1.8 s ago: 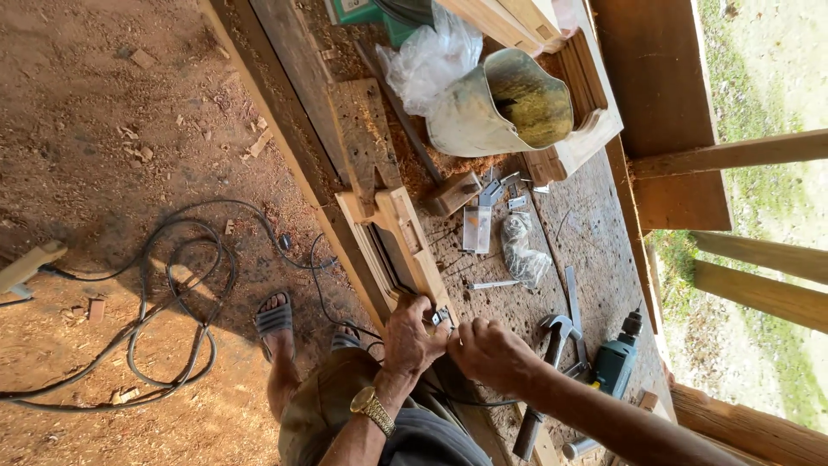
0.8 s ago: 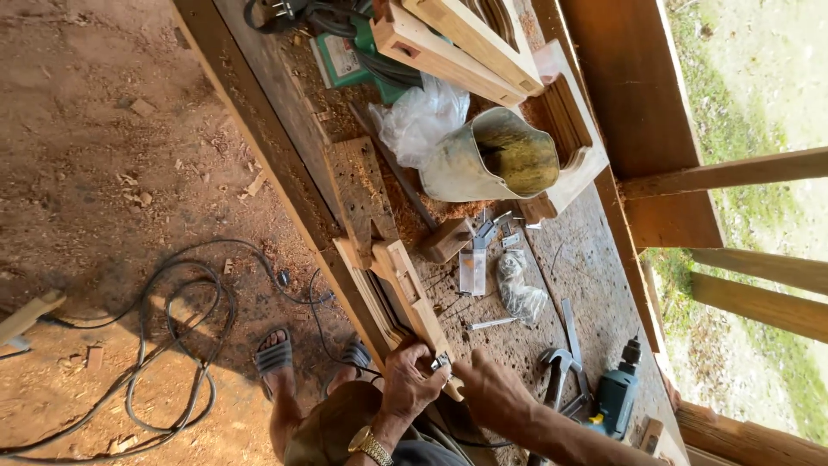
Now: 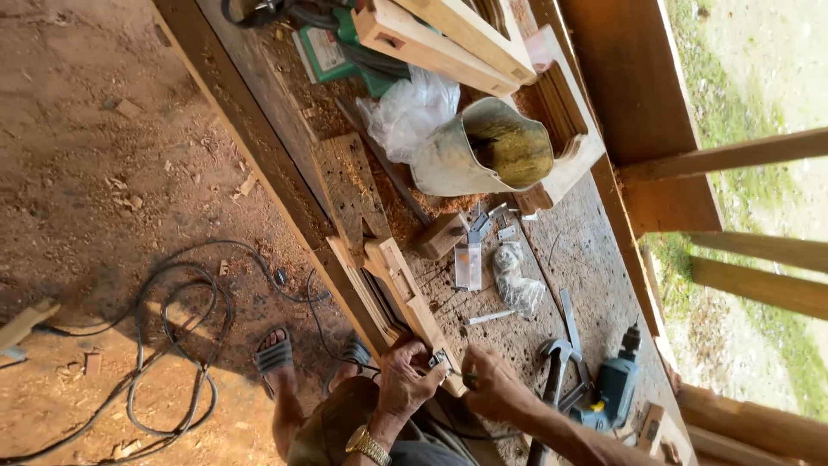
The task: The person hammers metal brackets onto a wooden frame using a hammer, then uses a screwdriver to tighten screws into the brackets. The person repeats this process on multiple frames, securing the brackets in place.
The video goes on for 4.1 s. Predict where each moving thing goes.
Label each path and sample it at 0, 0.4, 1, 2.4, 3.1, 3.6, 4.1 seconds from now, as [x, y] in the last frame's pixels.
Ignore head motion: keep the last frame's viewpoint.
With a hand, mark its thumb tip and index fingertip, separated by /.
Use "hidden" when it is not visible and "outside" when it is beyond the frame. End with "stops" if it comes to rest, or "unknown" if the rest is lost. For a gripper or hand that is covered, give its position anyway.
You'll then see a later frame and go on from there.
right hand: [475, 388]/[463, 375] [469, 385]/[470, 372] [477, 384]/[476, 371] [455, 388]/[469, 369] [458, 372]/[461, 388] [460, 380]/[466, 373] [473, 377]/[456, 364]

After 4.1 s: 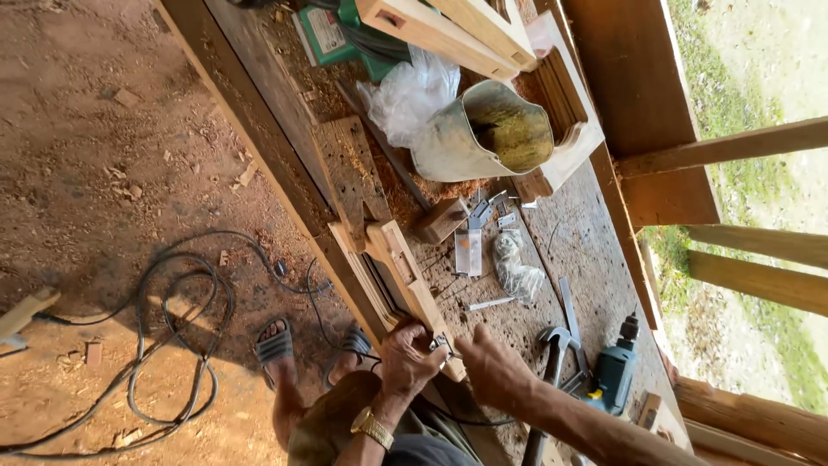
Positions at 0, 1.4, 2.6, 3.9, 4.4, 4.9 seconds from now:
left hand: [440, 340]/[429, 347] [442, 340]/[432, 345] [438, 338]/[436, 328] [440, 338]/[433, 328] [438, 339]/[430, 334] [438, 340]/[435, 328]
right hand: [474, 360]/[458, 347] [460, 357]/[464, 364] [458, 354]/[460, 357] [461, 354]/[462, 346] [460, 353]/[460, 356] [462, 350]/[460, 348]

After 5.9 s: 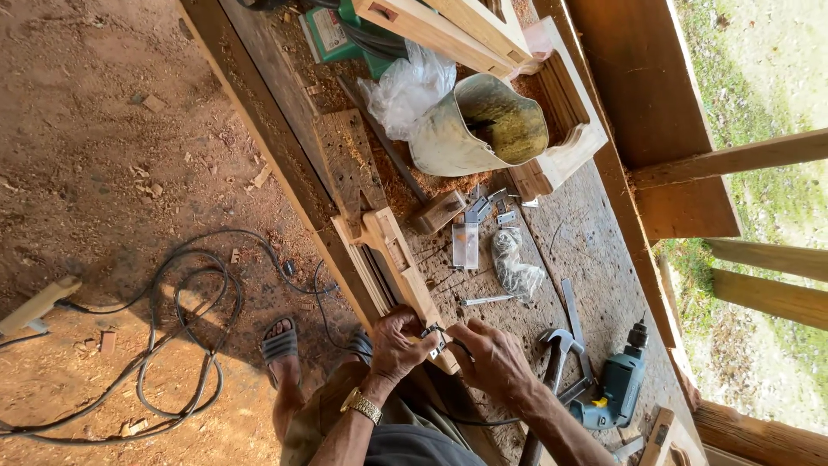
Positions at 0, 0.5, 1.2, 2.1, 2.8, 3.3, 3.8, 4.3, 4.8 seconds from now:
black and yellow screwdriver: [461, 347] [453, 337] [453, 331] [452, 337] [444, 329] [436, 333] [449, 334] stops
left hand: [434, 334]/[429, 324] [432, 336]/[426, 326] [439, 338]/[421, 336] [435, 333]/[420, 343] [436, 330]/[424, 319] [446, 331]/[421, 336] [443, 338]/[425, 339] [446, 321]/[423, 338] [445, 335]/[428, 340]

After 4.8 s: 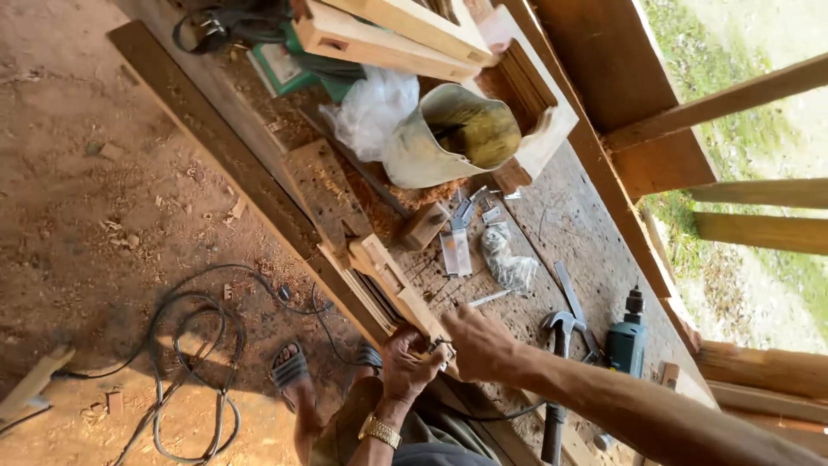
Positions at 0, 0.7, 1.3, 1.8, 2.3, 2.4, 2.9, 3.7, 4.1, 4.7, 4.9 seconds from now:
left hand: [446, 348]/[430, 353] [442, 348]/[421, 343] [449, 345]/[430, 345] [442, 346]/[432, 342] [439, 351]/[427, 351] [440, 352]/[428, 349] [437, 353]/[423, 351] [439, 353]/[424, 348] [433, 349]/[422, 346] [437, 332]/[429, 332] [432, 335]/[425, 334]
right hand: [463, 349]/[449, 330] [444, 354]/[448, 356] [445, 351]/[456, 349] [450, 346]/[437, 344] [448, 350]/[448, 351] [446, 348]/[452, 351] [447, 355]/[452, 355] [444, 357]/[436, 344] [461, 340]/[455, 341] [437, 331]/[447, 337] [444, 328]/[450, 337]

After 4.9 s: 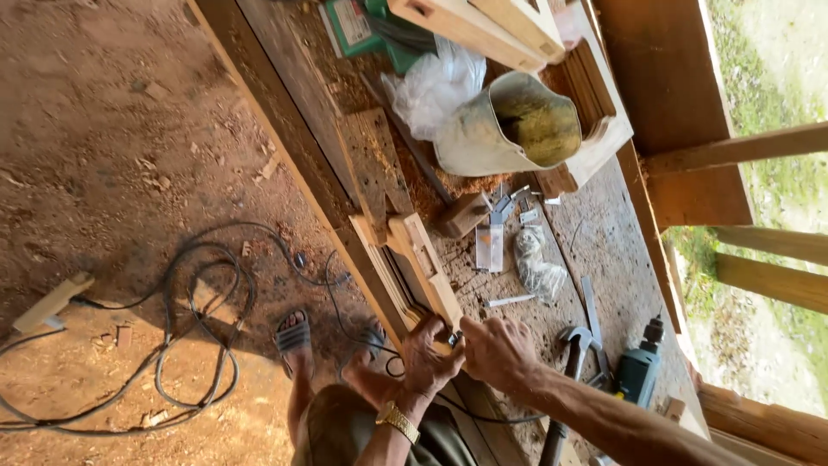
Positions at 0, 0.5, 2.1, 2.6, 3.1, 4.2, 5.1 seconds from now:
black and yellow screwdriver: [462, 334] [522, 338] hidden hidden [477, 354] [467, 386] [473, 364]
small metal hinge bracket: [299, 260] [299, 260] [295, 268] [290, 293] [347, 335] [456, 366] [456, 354]
left hand: [462, 335]/[455, 333] [467, 346]/[449, 351] [305, 271]/[288, 257] [285, 294]/[282, 301] [340, 346]/[338, 335] [443, 363]/[436, 353] [449, 355]/[429, 331]
right hand: [472, 331]/[477, 340] [525, 348]/[525, 335] unknown

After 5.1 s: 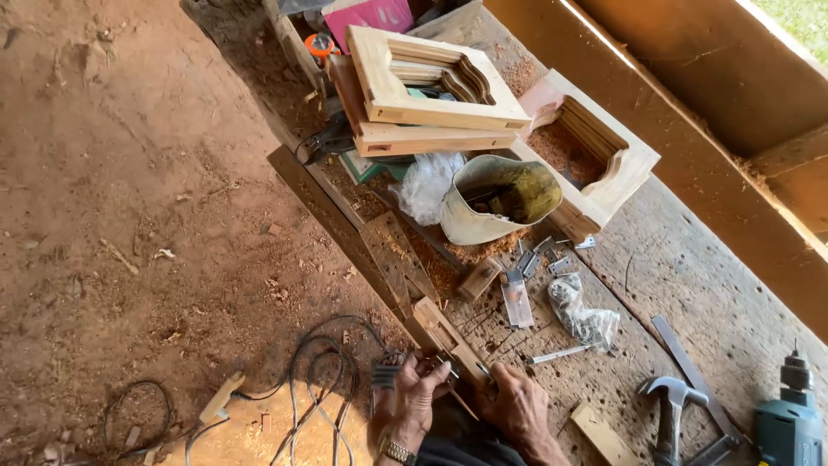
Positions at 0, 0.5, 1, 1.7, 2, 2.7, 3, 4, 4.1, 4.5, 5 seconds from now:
black and yellow screwdriver: [489, 378] [487, 366] [485, 349] [476, 345] [475, 343] [479, 349] [470, 358] [475, 355] [475, 357] [499, 352] [573, 400]
small metal hinge bracket: [444, 366] [441, 349] [444, 347] [439, 343] [435, 340] [439, 344] [439, 341] [438, 340] [436, 342] [439, 345] [438, 351]
left hand: [447, 369]/[435, 352] [444, 348]/[433, 341] [449, 344]/[433, 339] [446, 339]/[438, 353] [442, 339]/[434, 354] [448, 338]/[440, 358] [443, 337]/[438, 355] stops
right hand: [482, 379]/[492, 382] [475, 368]/[481, 359] [467, 349]/[473, 346] [462, 349]/[467, 346] [461, 349]/[467, 348] [463, 352]/[468, 351] [455, 360]/[468, 354] [460, 356]/[472, 350] [459, 355]/[470, 351] [475, 368]/[498, 335] [610, 380]/[614, 375]

